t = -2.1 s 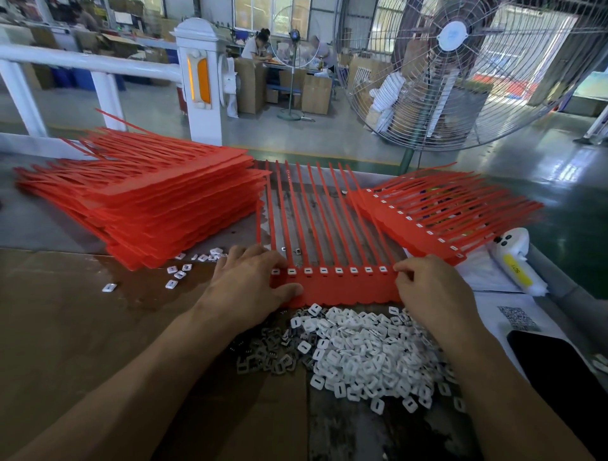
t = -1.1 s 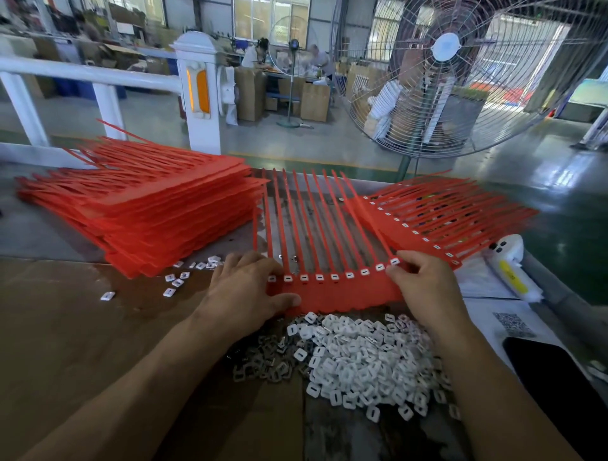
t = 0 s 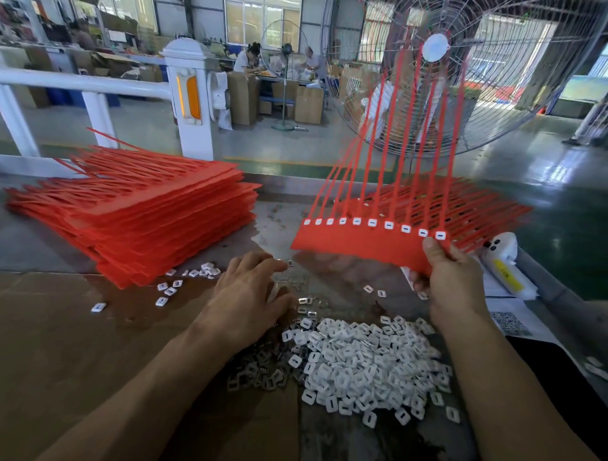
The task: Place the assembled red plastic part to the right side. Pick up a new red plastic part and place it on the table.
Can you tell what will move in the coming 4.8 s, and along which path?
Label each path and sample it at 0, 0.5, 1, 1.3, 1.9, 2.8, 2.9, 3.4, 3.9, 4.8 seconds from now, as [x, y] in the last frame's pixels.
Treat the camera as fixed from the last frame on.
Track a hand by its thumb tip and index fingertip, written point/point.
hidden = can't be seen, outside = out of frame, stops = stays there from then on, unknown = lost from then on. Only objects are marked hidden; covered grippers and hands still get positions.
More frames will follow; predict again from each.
red plastic seal strip with white fasteners: [376, 209] [425, 219] stops
plain red plastic seal strip: [150, 181] [150, 181] [150, 181] [150, 181] [146, 182] [299, 236] [320, 243] [333, 213] [322, 246] [321, 261]
left hand: [297, 292]/[289, 256] [296, 289]/[289, 259] [244, 225]/[231, 196] [160, 198]/[151, 182] [137, 204]/[137, 197] [354, 322]/[380, 282] [364, 331]/[388, 305] [291, 248]/[273, 283] [272, 252]/[259, 278] [283, 287]/[284, 260]
right hand: [427, 237]/[419, 243] [420, 254]/[416, 246] [389, 245]/[379, 265] [375, 250]/[365, 271] [366, 256]/[358, 277] [383, 226]/[328, 245] [379, 233]/[342, 240] [398, 235]/[394, 228] [388, 262]/[388, 272] [295, 314]/[296, 304]

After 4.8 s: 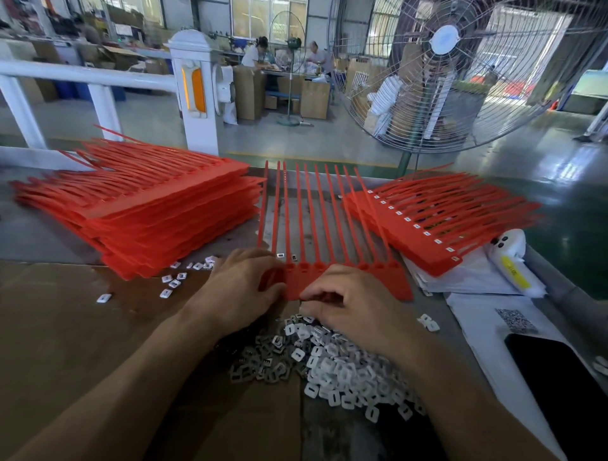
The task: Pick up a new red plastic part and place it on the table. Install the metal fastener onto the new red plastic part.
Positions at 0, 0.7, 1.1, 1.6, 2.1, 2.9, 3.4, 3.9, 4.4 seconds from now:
small metal fastener: hidden hidden hidden [290, 309] [297, 261] [299, 258] [268, 245] [258, 266] hidden
left hand: [286, 281]/[288, 255] [259, 263]/[279, 259] [263, 267]/[280, 260] [277, 266]/[287, 257] [291, 268]/[301, 256] [299, 266]/[300, 258] [267, 248]/[268, 243] [254, 265]/[257, 261] [251, 266]/[259, 259]
right hand: [298, 308]/[299, 298] [238, 360]/[218, 329] [267, 334]/[258, 324] [287, 303]/[288, 304] [300, 256]/[293, 265] [305, 252]/[297, 266] [320, 248]/[309, 261] [312, 261]/[306, 268] [280, 301]/[278, 295]

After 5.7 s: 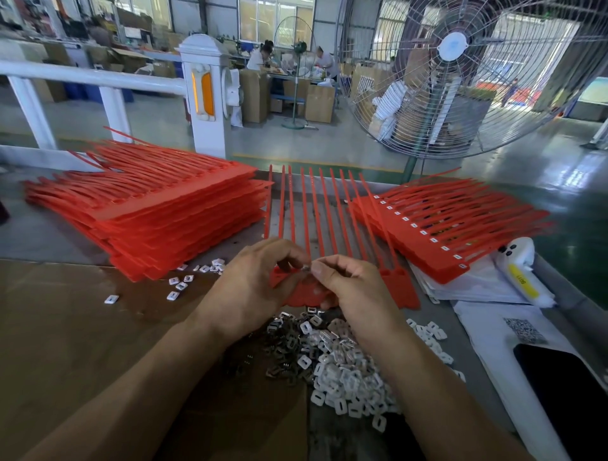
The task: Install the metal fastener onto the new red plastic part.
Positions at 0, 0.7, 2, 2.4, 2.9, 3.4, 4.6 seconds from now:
small metal fastener: [308, 267] [276, 268] hidden hidden hidden hidden hidden
small metal fastener: hidden hidden [278, 326] [281, 308] [279, 308] [301, 267] [309, 263]
left hand: [305, 276]/[308, 265] [276, 266]/[279, 262] [274, 267]/[282, 261] [273, 269]/[280, 261] [271, 268]/[277, 265] [291, 262]/[300, 260] [308, 269]/[304, 260]
right hand: [314, 261]/[307, 267] [312, 264]/[306, 280] [274, 326]/[282, 324] [281, 305]/[282, 306] [280, 307]/[276, 305] [306, 267]/[302, 271] [315, 259]/[307, 268]

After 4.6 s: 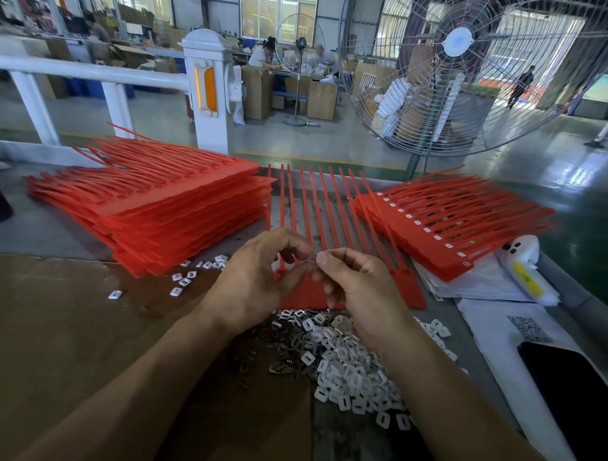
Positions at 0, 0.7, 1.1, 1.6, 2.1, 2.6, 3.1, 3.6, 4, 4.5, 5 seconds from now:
small metal fastener: [313, 259] [291, 256] [299, 271] [297, 272] hidden hidden hidden hidden hidden hidden hidden
left hand: [312, 266]/[308, 256] [291, 257]/[290, 254] [300, 269]/[298, 264] [294, 268]/[298, 262] [314, 264]/[315, 263] [311, 261]/[313, 266] [309, 256]/[306, 268] [287, 264]/[289, 253] [293, 279]/[292, 250] [294, 278]/[298, 258] [291, 282]/[297, 262]
right hand: [318, 255]/[311, 264] [332, 254]/[326, 257] [331, 253]/[325, 255] [333, 253]/[327, 253] [319, 263]/[316, 258] [315, 266]/[314, 257] [310, 266]/[307, 254] [326, 259]/[326, 252] [325, 265]/[321, 261] [336, 266]/[330, 266] [296, 307]/[299, 304]

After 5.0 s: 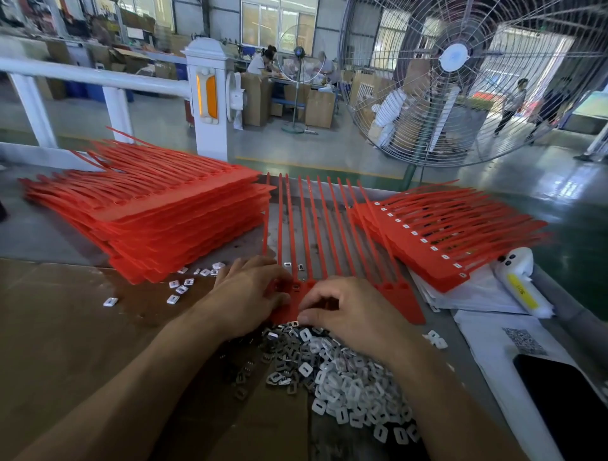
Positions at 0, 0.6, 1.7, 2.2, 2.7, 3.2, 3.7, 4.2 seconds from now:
right hand: [296, 316]/[299, 313] [283, 333]/[291, 325] [295, 310]/[282, 299] [316, 280]/[318, 286] [332, 270]/[328, 277] [310, 277]/[310, 283] stops

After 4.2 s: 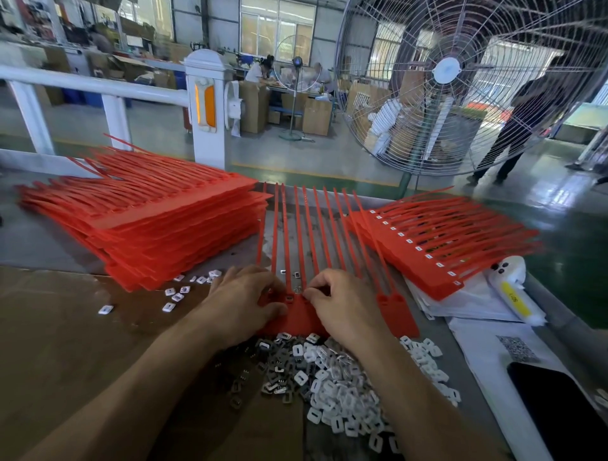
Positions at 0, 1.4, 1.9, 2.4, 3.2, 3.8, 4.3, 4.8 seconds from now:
right hand: [306, 285]/[306, 290] [275, 339]/[278, 335] [281, 319]/[280, 322] [286, 312]/[279, 310] [290, 311]/[278, 303] [329, 288]/[325, 280] [323, 289]/[317, 281] [328, 292]/[322, 279]

